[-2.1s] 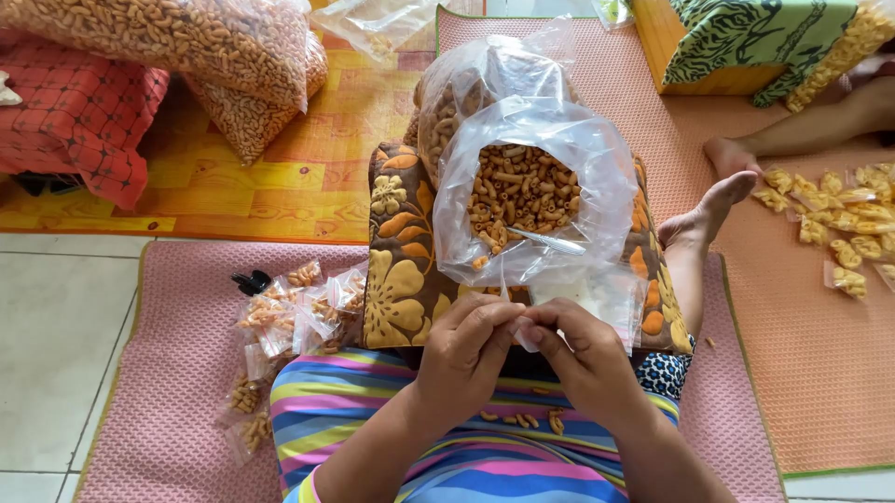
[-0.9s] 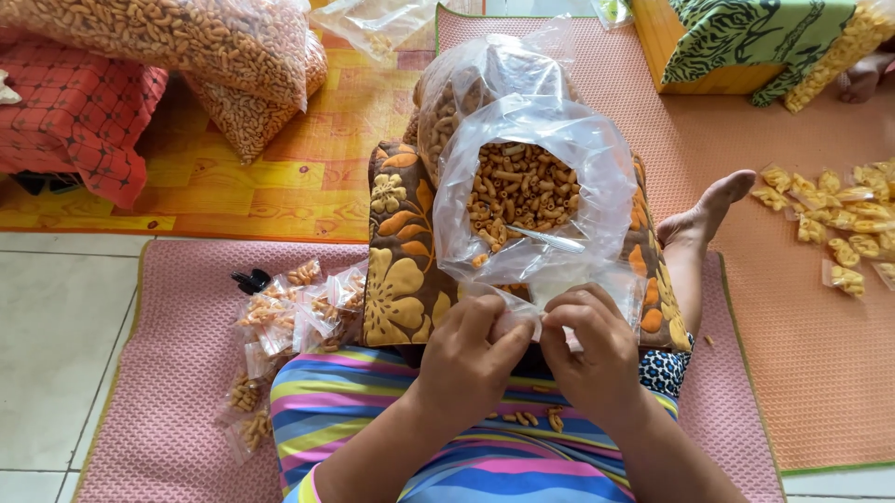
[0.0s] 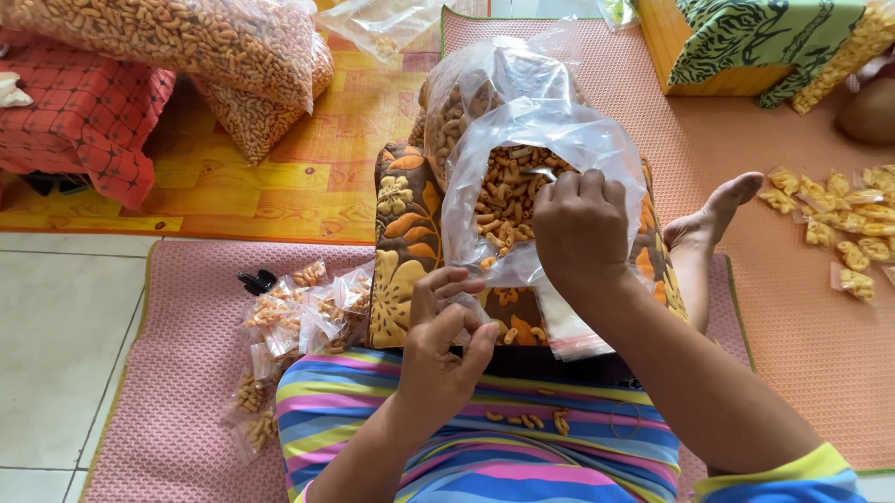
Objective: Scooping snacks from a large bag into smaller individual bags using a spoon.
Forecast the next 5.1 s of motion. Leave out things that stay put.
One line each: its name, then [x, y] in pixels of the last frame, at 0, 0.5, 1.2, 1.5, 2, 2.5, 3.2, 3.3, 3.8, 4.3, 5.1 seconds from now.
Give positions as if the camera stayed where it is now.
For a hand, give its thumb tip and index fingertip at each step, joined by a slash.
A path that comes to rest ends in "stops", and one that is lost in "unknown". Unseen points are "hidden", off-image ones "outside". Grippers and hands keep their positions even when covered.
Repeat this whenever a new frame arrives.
metal spoon: [547, 176] [528, 219] [619, 223] [600, 226] [591, 211] [580, 193] [581, 209] [603, 193] [590, 206] [580, 216] [546, 196]
small clear zip bag: [468, 313] [472, 290] [537, 246] [546, 247] [543, 237] [540, 226] [538, 236] [514, 235] [457, 273] [496, 254] [537, 218]
left hand: [497, 332]/[481, 346] [489, 299]/[484, 307] [542, 251]/[525, 185] [551, 275]/[561, 190] [540, 242]/[566, 164] [550, 227]/[544, 206] [570, 263]/[555, 168] [555, 258]/[527, 171] [515, 284]/[465, 230] [535, 268]/[486, 192] [554, 229]/[523, 153]
right hand: [560, 199]/[566, 200] [549, 238]/[543, 229] [654, 227]/[648, 215] [630, 216]/[610, 220] [601, 199]/[606, 217] [651, 191]/[631, 188] [650, 196]/[626, 200] [667, 185]/[658, 196] [551, 245]/[554, 248] [608, 216]/[599, 217] [586, 209]/[590, 206]

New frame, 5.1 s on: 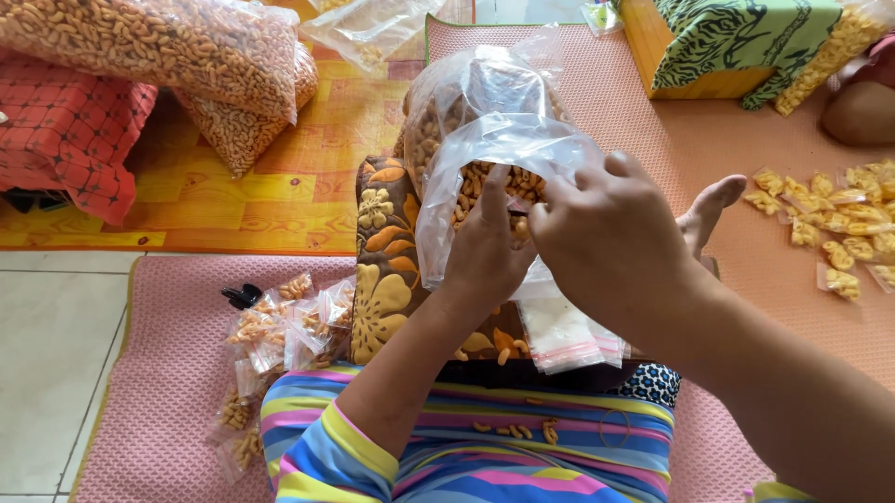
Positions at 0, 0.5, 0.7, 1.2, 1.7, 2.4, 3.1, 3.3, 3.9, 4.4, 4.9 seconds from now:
metal spoon: [520, 214] hidden hidden hidden [531, 243] stops
small clear zip bag: [519, 231] [507, 240] [511, 253] [522, 271] [522, 291] [519, 306] [518, 315] [516, 318] [511, 339] [485, 371] [445, 378]
left hand: [536, 241]/[503, 166] [530, 257]/[490, 164] [512, 278]/[507, 169] [523, 288]/[514, 232] [518, 283]/[520, 278] [504, 283]/[508, 286] [495, 296]/[498, 301] [488, 297]/[493, 301] [493, 320]/[495, 325] [479, 370]/[459, 325] [434, 382]/[426, 370]
right hand: [564, 223]/[569, 220] [571, 232]/[551, 193] [543, 253]/[532, 256] [548, 284]/[539, 265] [539, 300]/[526, 284] [545, 305]/[538, 310] [547, 314]/[560, 262] [547, 311]/[567, 261] [532, 329]/[562, 271] [500, 370]/[514, 325] [487, 385]/[499, 339]

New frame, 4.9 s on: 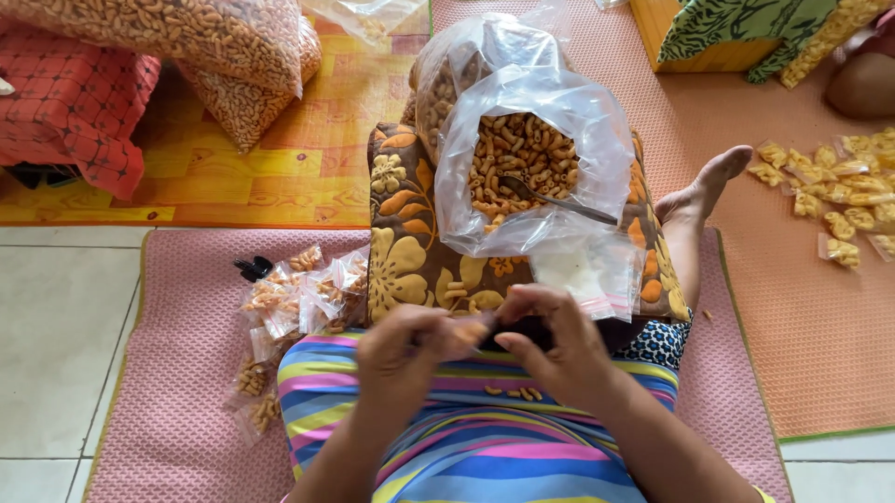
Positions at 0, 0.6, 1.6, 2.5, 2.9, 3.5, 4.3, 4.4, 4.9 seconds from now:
metal spoon: [551, 201] [551, 201] [551, 201] [551, 201] [551, 201] [556, 194] [561, 186] [579, 186] [588, 173]
small clear zip bag: [466, 333] [352, 279] hidden hidden hidden hidden hidden hidden hidden
small clear zip bag: hidden [560, 289] [554, 295] [532, 287] [500, 278] [457, 273] [505, 236] [509, 229] [549, 205]
left hand: [454, 337]/[448, 325] [349, 286]/[350, 280] [538, 284]/[553, 270] [519, 297]/[521, 284] [513, 295]/[492, 297] [465, 311]/[443, 317] [536, 244]/[498, 183] [538, 241]/[499, 178] [565, 218]/[541, 150]
right hand: [504, 343]/[517, 297] [587, 302]/[576, 296] [570, 302]/[558, 302] [550, 290]/[558, 295] [555, 232]/[560, 231] [562, 199]/[570, 204] [602, 193]/[595, 190] [632, 198]/[620, 193] [624, 159]/[615, 175]

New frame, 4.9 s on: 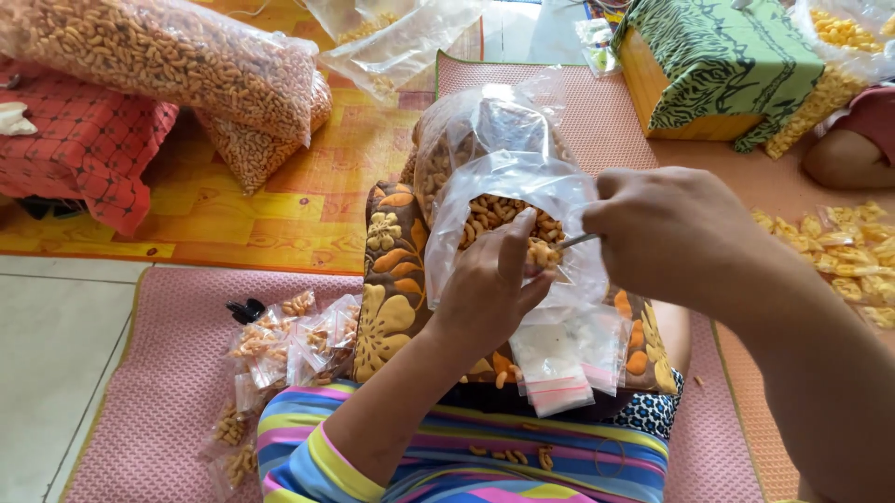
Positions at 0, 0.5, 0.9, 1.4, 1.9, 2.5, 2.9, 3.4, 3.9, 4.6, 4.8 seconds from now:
metal spoon: [573, 242] [602, 227] [570, 244] [543, 258] [575, 257] [586, 231] [564, 251] [535, 278] stops
small clear zip bag: [537, 265] [499, 270] [467, 308] [485, 299] [519, 278] [487, 275] [492, 311] [517, 340] [525, 352] [516, 375] [515, 379]
left hand: [553, 278]/[530, 213] [530, 286]/[482, 234] [509, 321]/[457, 266] [516, 308]/[469, 244] [528, 293]/[503, 217] [504, 297]/[462, 218] [506, 319]/[453, 206] [516, 335]/[511, 324] [498, 337]/[496, 340] [507, 372]/[499, 337] [508, 362]/[507, 356]
right hand: [610, 227]/[602, 240] [655, 258]/[656, 247] [542, 278]/[545, 275] [573, 271]/[571, 264] [621, 242]/[613, 256] [639, 260]/[642, 258] [527, 307]/[494, 285] [539, 318]/[536, 322] [552, 332]/[565, 303] [540, 356]/[560, 307] [522, 372]/[546, 310]

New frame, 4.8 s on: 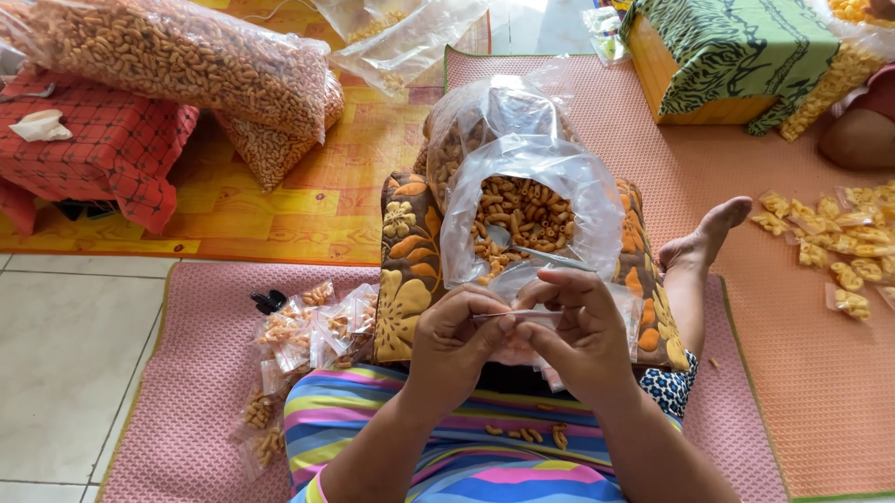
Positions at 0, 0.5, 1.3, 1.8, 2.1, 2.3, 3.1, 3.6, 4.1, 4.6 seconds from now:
metal spoon: [536, 251] [536, 251] [536, 251] [536, 251] [536, 251] [536, 251] [536, 251] [536, 251] [536, 251] [536, 204]
small clear zip bag: [515, 335] [334, 278] [325, 283] stops
small clear zip bag: hidden hidden [558, 310] [543, 315] [530, 307] [528, 319] [520, 310] [520, 317] [510, 310] [439, 301]
left hand: [510, 327]/[509, 321] [304, 269]/[301, 276] [511, 338]/[523, 310] [519, 317]/[519, 311] [524, 311]/[509, 290] [536, 320]/[519, 302] [517, 313]/[521, 302] [520, 316]/[518, 311] [524, 339]/[502, 331] [469, 327]/[449, 335]
right hand: [525, 339]/[545, 277] [574, 290]/[571, 280] [594, 302]/[587, 303] [551, 337]/[549, 307] [544, 312]/[544, 303] [529, 322]/[534, 317] [528, 323]/[523, 311] [523, 333]/[523, 329] [527, 305]/[530, 304] [558, 229]/[562, 215]

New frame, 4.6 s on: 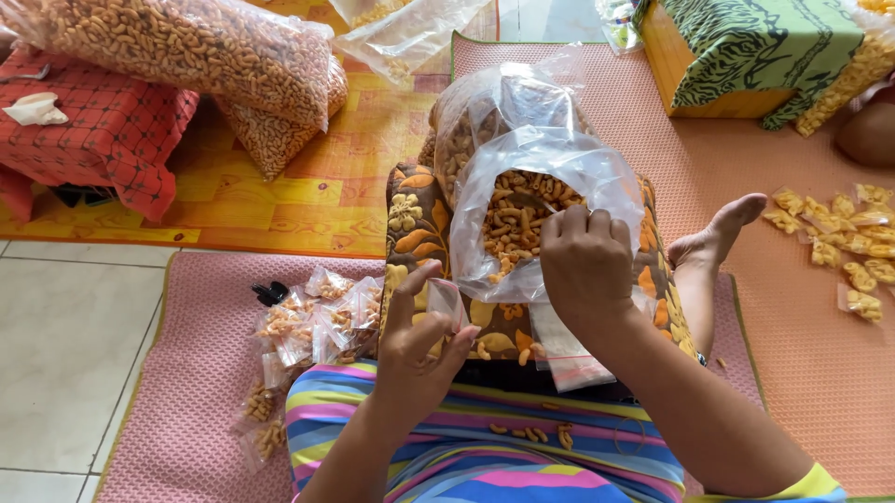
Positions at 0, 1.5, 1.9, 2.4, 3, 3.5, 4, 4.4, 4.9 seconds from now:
metal spoon: [547, 207] [579, 241] [587, 212] [584, 228] [582, 242] [572, 241] [583, 212] [564, 235] [543, 262]
small clear zip bag: [446, 306] [552, 257] [534, 245] [506, 273] [524, 279] [555, 258] [519, 243] [513, 258] [524, 299]
left hand: [477, 334]/[456, 342] [562, 266]/[549, 204] [552, 255]/[519, 198] [539, 286]/[488, 232] [539, 281]/[508, 212] [563, 272]/[558, 202] [534, 257]/[498, 197] [544, 268]/[493, 212] [538, 325]/[483, 231]
right hand: [568, 231]/[572, 217] [618, 224]/[600, 235] [645, 228]/[635, 218] [537, 266]/[542, 264] [624, 244]/[614, 241] [615, 242]/[616, 242] [637, 229]/[632, 226] [544, 267]/[532, 235] [552, 286]/[536, 293]

